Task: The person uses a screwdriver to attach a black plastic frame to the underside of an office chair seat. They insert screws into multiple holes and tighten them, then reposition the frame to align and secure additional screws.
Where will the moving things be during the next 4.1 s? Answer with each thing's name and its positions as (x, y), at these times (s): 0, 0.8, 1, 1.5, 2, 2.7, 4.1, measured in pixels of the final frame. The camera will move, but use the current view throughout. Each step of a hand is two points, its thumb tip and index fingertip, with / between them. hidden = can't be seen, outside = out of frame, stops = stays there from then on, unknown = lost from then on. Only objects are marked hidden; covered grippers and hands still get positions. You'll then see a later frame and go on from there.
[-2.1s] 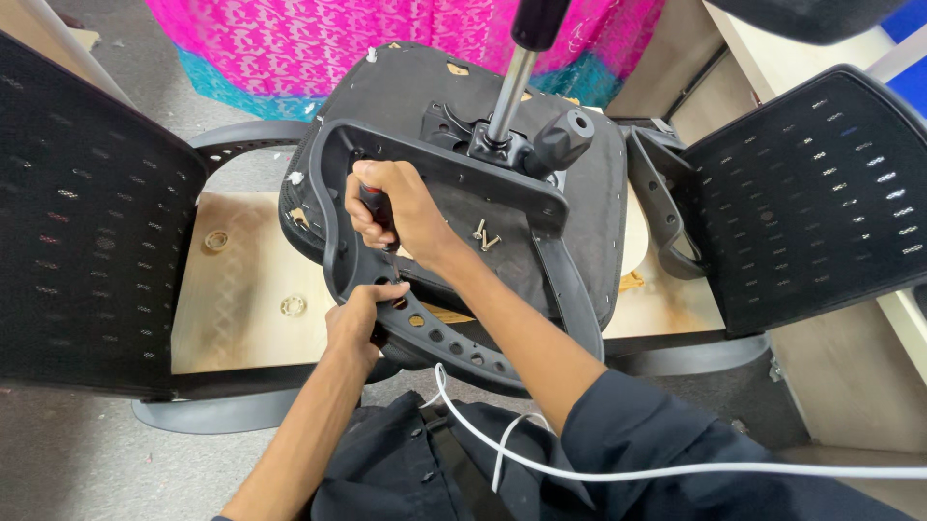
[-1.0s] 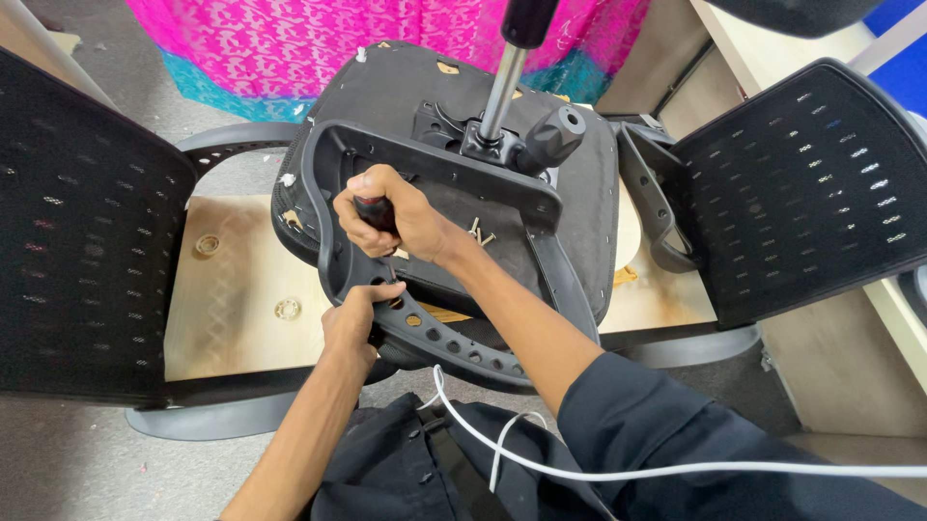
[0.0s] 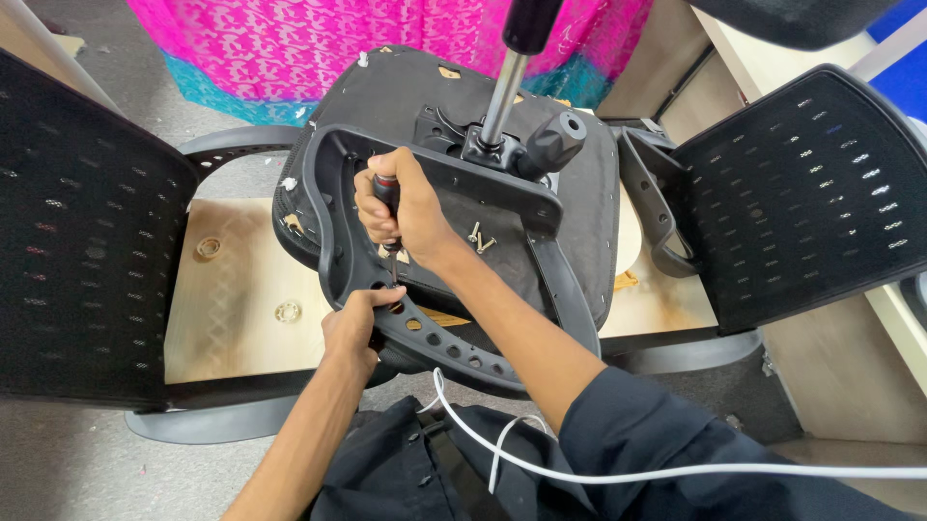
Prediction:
red and black screwdriver: (388, 214) (378, 220) (376, 218) (439, 215) (529, 249) (522, 260) (535, 276)
small dark screw: hidden hidden hidden hidden hidden (430, 219) (416, 300)
left hand: (397, 292)/(387, 295) (392, 288)/(387, 286) (391, 289)/(383, 287) (392, 286)/(328, 275) (423, 254)/(421, 237) (425, 222)/(426, 218) (415, 306)/(409, 294)
right hand: (376, 155)/(390, 209) (374, 164)/(377, 215) (370, 164)/(376, 217) (430, 165)/(425, 192) (561, 214)/(535, 231) (542, 229)/(523, 250) (545, 254)/(535, 268)

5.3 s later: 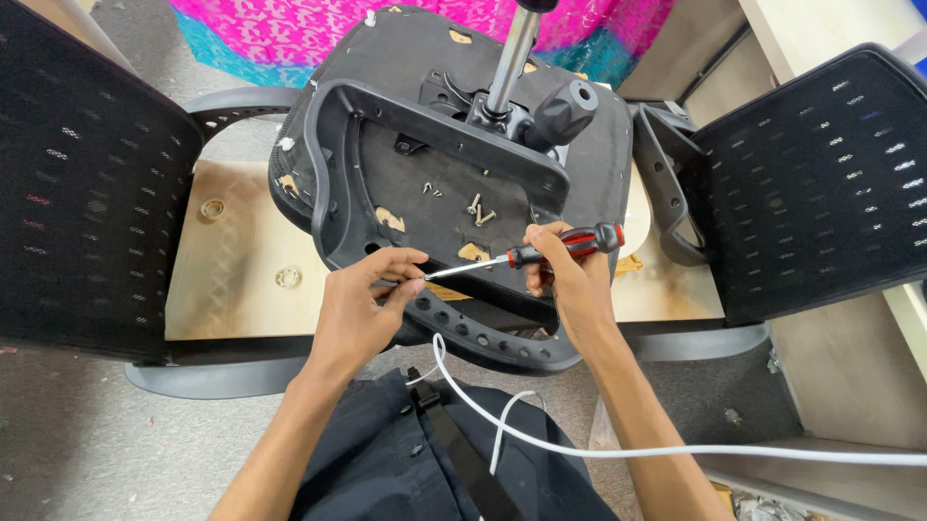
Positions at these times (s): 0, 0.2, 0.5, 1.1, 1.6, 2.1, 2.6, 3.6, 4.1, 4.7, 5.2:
red and black screwdriver: (533, 255) (535, 254) (535, 264) (537, 253) (540, 254) (566, 249) (533, 234) (518, 233) (519, 233) (542, 239) (539, 245)
small dark screw: (422, 278) (422, 278) (419, 276) (423, 278) (426, 274) (457, 284) (464, 298) (460, 307) (459, 309) (464, 302) (470, 301)
left hand: (421, 282)/(424, 254) (419, 281)/(420, 248) (418, 278)/(419, 249) (420, 279)/(402, 231) (423, 275)/(400, 222) (360, 263)/(330, 256) (428, 287)/(438, 299) (443, 307)/(448, 313) stops
right hand: (535, 231)/(531, 248) (536, 238)/(531, 244) (532, 254)/(531, 255) (535, 231)/(549, 254) (542, 225)/(553, 251) (557, 219)/(579, 254) (507, 217)/(538, 243) (493, 221)/(520, 243) (493, 221)/(519, 241) (535, 219)/(543, 239) (530, 227)/(538, 245)

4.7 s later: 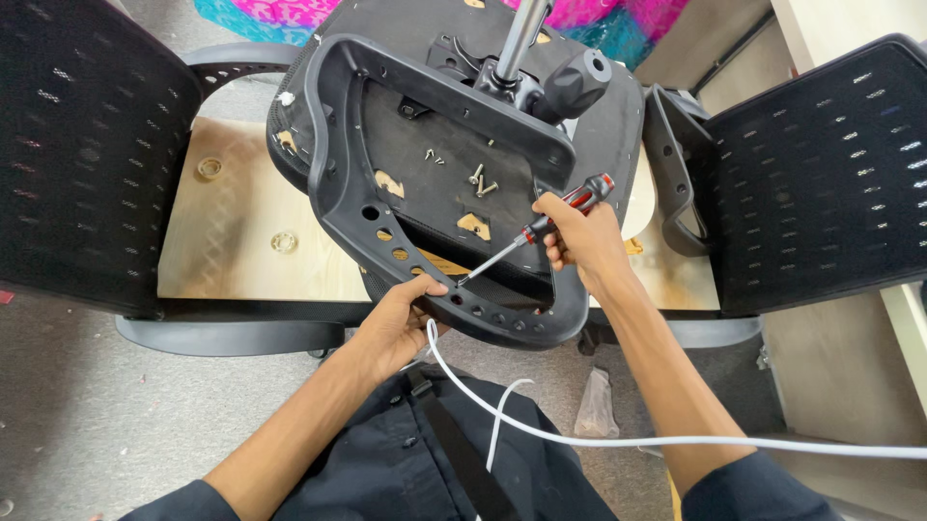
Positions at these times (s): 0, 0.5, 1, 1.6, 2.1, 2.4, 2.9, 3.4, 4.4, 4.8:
red and black screwdriver: (545, 224) (541, 231) (543, 229) (550, 220) (553, 217) (551, 212) (550, 212) (549, 211) (535, 214) (525, 222)
left hand: (440, 287)/(443, 290) (441, 288)/(443, 291) (422, 274)/(359, 265) (459, 293)/(462, 262) (457, 287)/(462, 272) (460, 290)/(461, 279) (459, 287)/(460, 273) (458, 288)/(461, 269) (414, 260)/(407, 307) (405, 268)/(424, 312)
right hand: (540, 203)/(546, 225) (533, 212)/(540, 231) (538, 210)/(548, 227) (544, 198)/(556, 219) (548, 194)/(559, 217) (537, 187)/(551, 212) (529, 205)/(540, 217) (529, 200)/(544, 220) (512, 201)/(538, 225) (503, 208)/(528, 233)

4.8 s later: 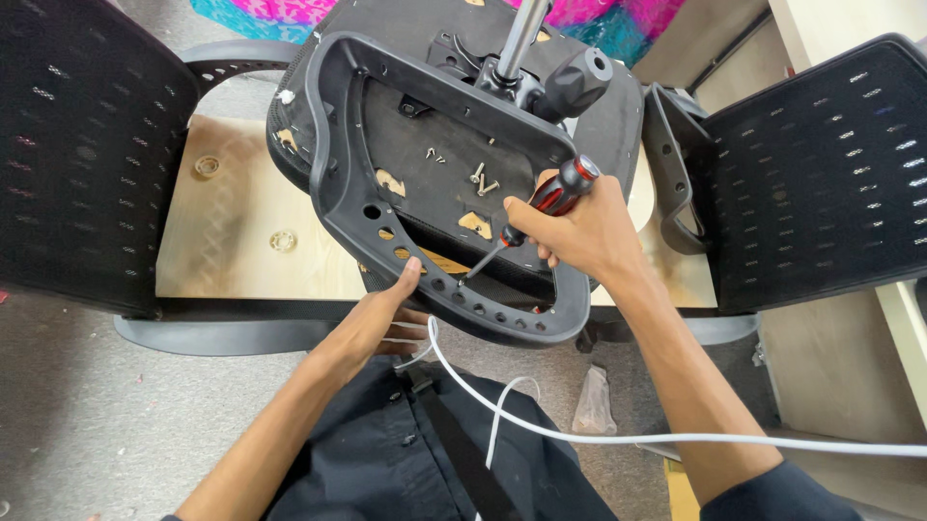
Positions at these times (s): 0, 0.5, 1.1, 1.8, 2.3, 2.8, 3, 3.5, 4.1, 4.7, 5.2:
red and black screwdriver: (533, 217) (530, 219) (493, 214) (498, 206) (500, 202) (500, 218) (497, 214) (493, 217) (498, 219) (502, 211) (493, 211)
left hand: (411, 263)/(429, 307) (438, 272)/(443, 286) (442, 281)/(443, 284) (445, 276)/(435, 268) stops
right hand: (511, 203)/(536, 229) (503, 209)/(533, 230) (477, 232)/(475, 211) (459, 219)/(481, 216) (473, 227)/(495, 212) (467, 222)/(500, 228) (466, 224)/(488, 206) (477, 248)/(477, 224) (457, 232)/(492, 230) (472, 244)/(491, 226) (458, 234)/(483, 234)

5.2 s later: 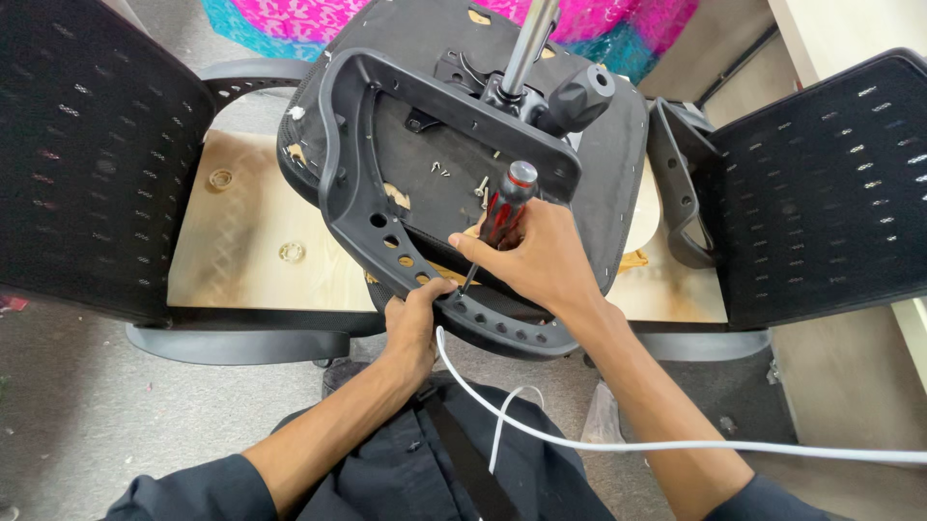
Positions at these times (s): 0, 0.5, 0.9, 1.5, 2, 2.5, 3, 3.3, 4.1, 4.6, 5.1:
right hand: (462, 247)/(487, 247) (465, 240)/(488, 222) (460, 224)/(489, 214) (473, 246)/(488, 220) (469, 239)/(503, 215) (471, 248)/(496, 222) (465, 238)/(484, 207) (467, 248)/(475, 219) (460, 247)/(471, 223) (461, 249)/(492, 236) (456, 249)/(468, 214)

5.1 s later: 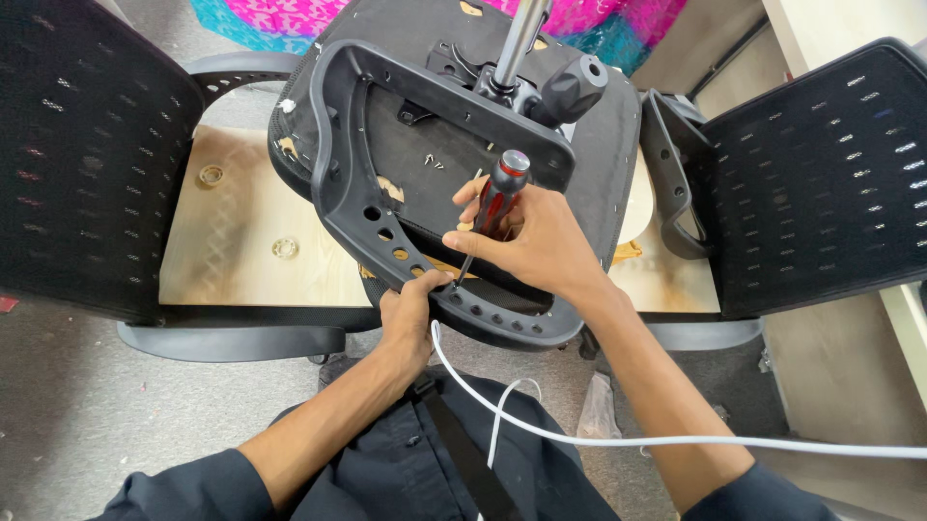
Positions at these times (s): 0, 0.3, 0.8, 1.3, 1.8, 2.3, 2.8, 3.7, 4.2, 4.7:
right hand: (452, 241)/(463, 206) (470, 241)/(476, 215) (453, 234)/(484, 212) (464, 247)/(475, 216) (462, 245)/(486, 210) (469, 243)/(491, 215) (466, 238)/(479, 201) (464, 238)/(466, 197) (455, 233)/(488, 208) (471, 238)/(472, 203)

